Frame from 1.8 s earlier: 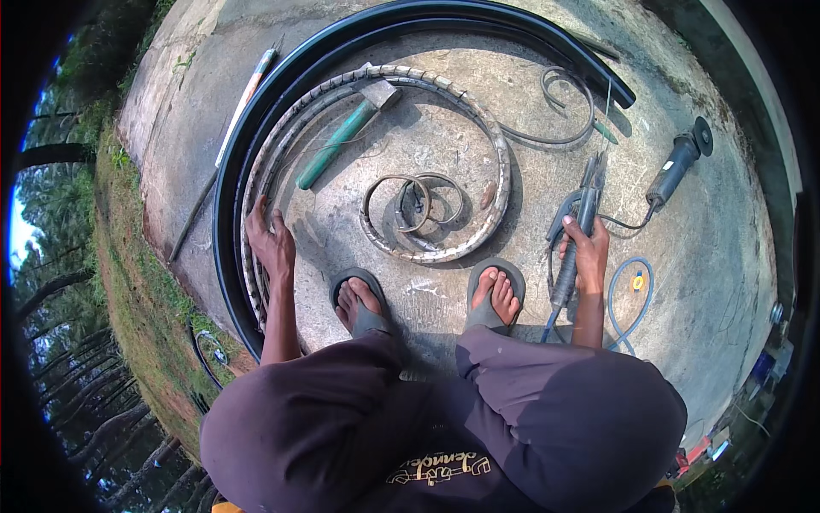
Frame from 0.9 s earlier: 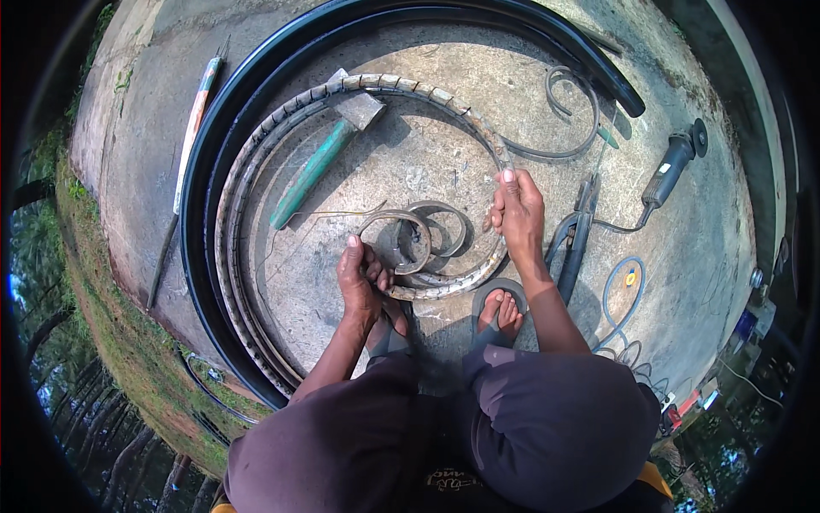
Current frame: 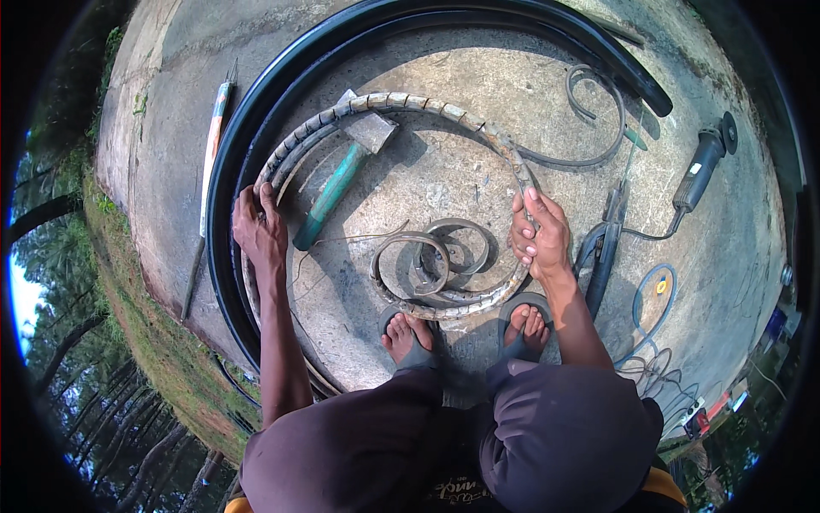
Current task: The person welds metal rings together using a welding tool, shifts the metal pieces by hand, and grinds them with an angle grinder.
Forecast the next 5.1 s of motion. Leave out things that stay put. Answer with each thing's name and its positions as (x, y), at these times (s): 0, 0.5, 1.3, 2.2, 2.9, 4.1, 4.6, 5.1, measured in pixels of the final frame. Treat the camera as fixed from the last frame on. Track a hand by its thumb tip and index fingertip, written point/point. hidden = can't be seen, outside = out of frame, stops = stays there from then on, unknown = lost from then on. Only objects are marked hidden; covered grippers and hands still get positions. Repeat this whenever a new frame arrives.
notched metal tube spiral: (375, 263) (354, 265) (376, 266) (380, 276) stops
welding electrode holder with rod: (610, 240) (610, 240) (610, 240) (621, 260) (581, 247) (521, 213) (513, 214) (512, 214)
thin bent metal wire: (333, 240) (333, 240) (333, 240) (307, 222) (316, 162) (329, 154) stops
left hand: (264, 180)/(254, 184) (262, 182)/(254, 190) (373, 257)/(346, 226) (308, 226)/(303, 201) (319, 164)/(320, 159) (325, 163)/(326, 157) (323, 158)/(325, 152) (322, 157)/(324, 151)
right hand: (533, 188)/(515, 209) (519, 197)/(503, 223) (535, 207)/(537, 199) (610, 265)/(613, 251) (561, 311)/(571, 238) (542, 254)/(535, 216) (537, 253)/(530, 218) (535, 255)/(528, 219)

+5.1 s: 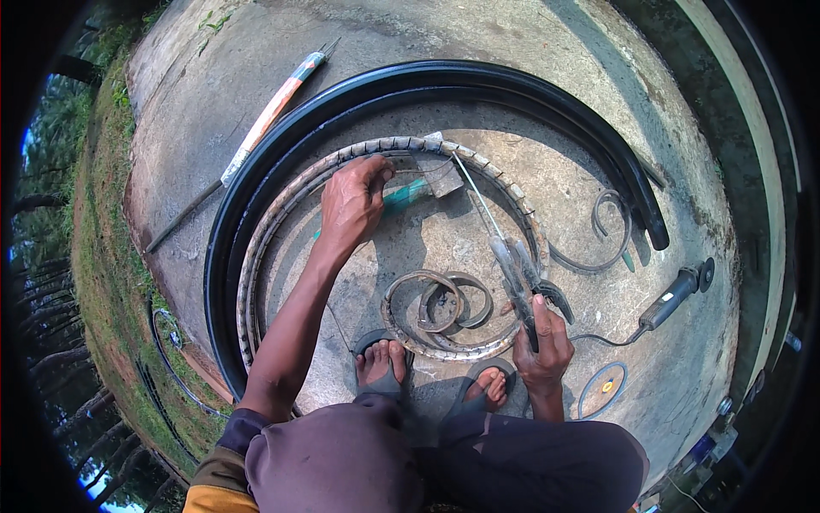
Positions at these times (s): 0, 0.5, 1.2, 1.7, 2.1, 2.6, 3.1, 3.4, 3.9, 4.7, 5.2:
right hand: (523, 327)/(535, 296) (527, 329)/(535, 299) (524, 325)/(535, 295) (524, 326)/(532, 296) (525, 325)/(533, 295) (526, 326)/(534, 296) (525, 324)/(533, 295) (525, 329)/(549, 284) (531, 324)/(537, 297) stops

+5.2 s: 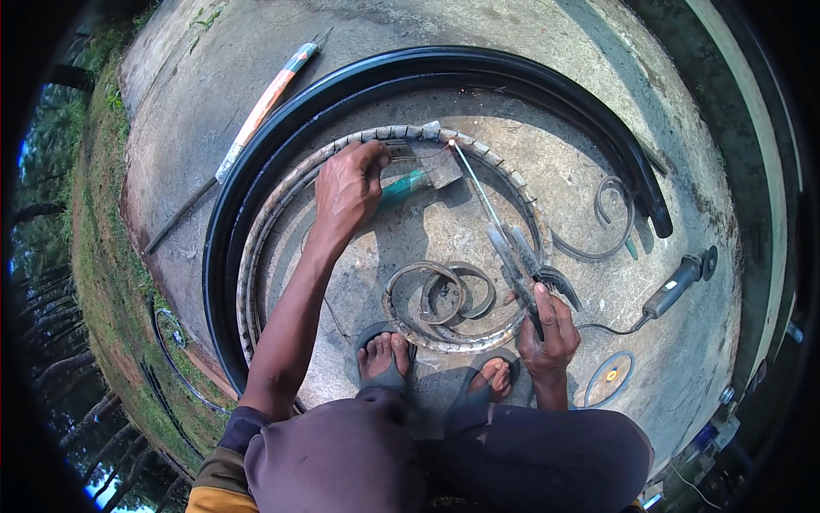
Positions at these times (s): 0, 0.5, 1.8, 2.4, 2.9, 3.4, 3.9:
thin bent metal wire: (391, 158) (391, 158) (414, 159) stops
left hand: (381, 160)/(384, 154) (380, 160)/(382, 155) (399, 159)/(402, 157) stops

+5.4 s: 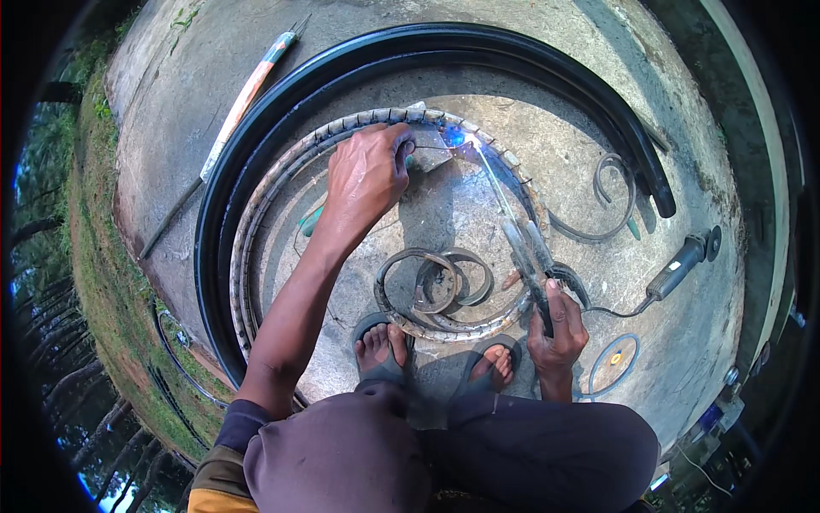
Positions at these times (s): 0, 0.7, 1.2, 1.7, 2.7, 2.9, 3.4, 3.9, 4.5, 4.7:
welding electrode holder with rod: (533, 271) (532, 270) (542, 276) (544, 279) (539, 277) (544, 284) (548, 286) (545, 285) (549, 291) (555, 302)
thin bent metal wire: (415, 146) (416, 147) (421, 153) (432, 150) (431, 151) (426, 158) (446, 156) (446, 156) (446, 163) (456, 172)
left hand: (399, 151)/(404, 142) (397, 155)/(404, 145) (405, 158)/(407, 150) (413, 158)/(420, 147) (412, 153)/(420, 139) (417, 156)/(414, 153) (427, 165)/(436, 154) (426, 164)/(437, 150) (433, 165)/(434, 159) (444, 173)/(447, 169)
right hand: (541, 307)/(551, 279) (540, 307)/(550, 280) (547, 312)/(560, 286) (549, 317)/(561, 290) (546, 316)/(556, 286) (550, 318)/(560, 291) (554, 324)/(564, 298) (551, 324)/(561, 295) (553, 327)/(564, 301) (559, 336)/(569, 313)

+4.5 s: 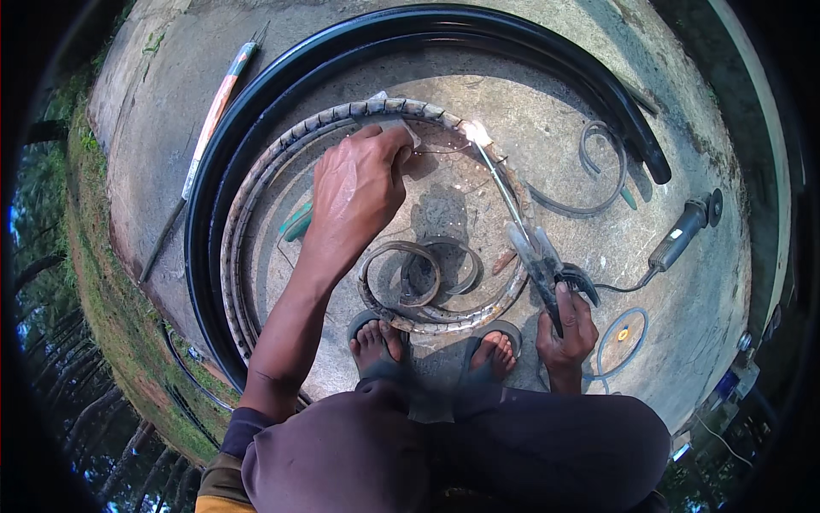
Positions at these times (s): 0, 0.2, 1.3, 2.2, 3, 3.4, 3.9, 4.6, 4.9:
welding electrode holder with rod: (542, 272) (550, 283) (540, 276) (549, 285) (549, 288) (535, 295) (531, 297) (538, 291) (538, 288)
thin bent metal wire: (414, 151) (426, 159) (428, 151) (451, 164) (447, 162) (442, 160) (434, 165) (444, 161) (445, 161)
left hand: (400, 155)/(402, 149) (413, 162)/(417, 158) (419, 151)/(420, 145) (438, 162)/(439, 161) stops
right hand: (551, 309)/(557, 282) (558, 318)/(565, 295) (548, 316)/(556, 288) (557, 325)/(568, 300) (555, 326)/(566, 300) (544, 332)/(555, 311) (543, 331)/(554, 312) (549, 331)/(560, 305) (550, 328)/(561, 303)

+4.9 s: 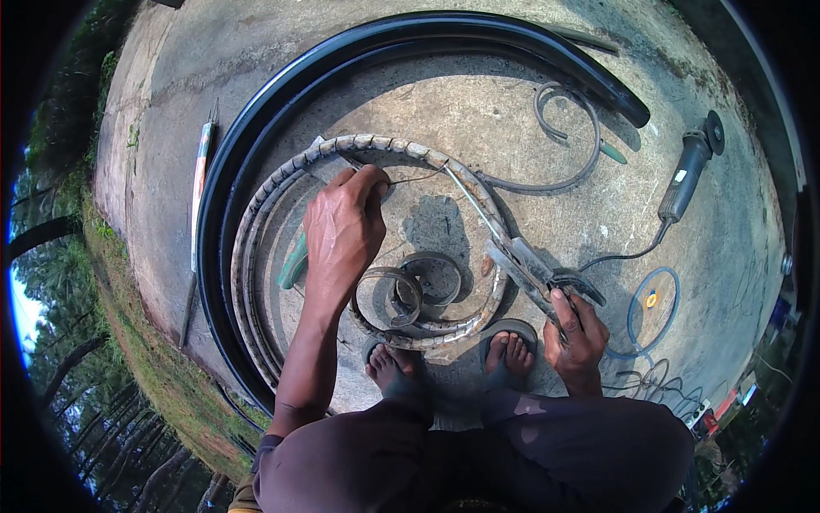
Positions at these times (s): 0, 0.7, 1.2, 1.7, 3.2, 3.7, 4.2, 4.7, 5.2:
welding electrode holder with rod: (530, 280) (535, 274) (539, 275) (535, 277) (633, 343) (560, 301) (542, 275) (537, 268) (660, 317)
thin bent metal wire: (389, 183) (387, 183) (382, 184) (380, 184) (336, 242) (312, 236) stops
left hand: (376, 189)/(380, 184) (380, 186)/(382, 184) (371, 193)/(371, 185) (366, 197)/(370, 183) (349, 261)/(341, 239) (371, 279)/(359, 254) (372, 276)/(366, 261) (371, 273)/(376, 273) (341, 271)/(363, 265)
right hand: (556, 317)/(555, 291) (551, 317)/(557, 284) (550, 317)/(562, 282) (549, 318)/(557, 286) (637, 327)/(635, 332) (568, 335)/(591, 310) (562, 312)/(567, 281) (558, 305)/(559, 271) (671, 300)/(671, 290)

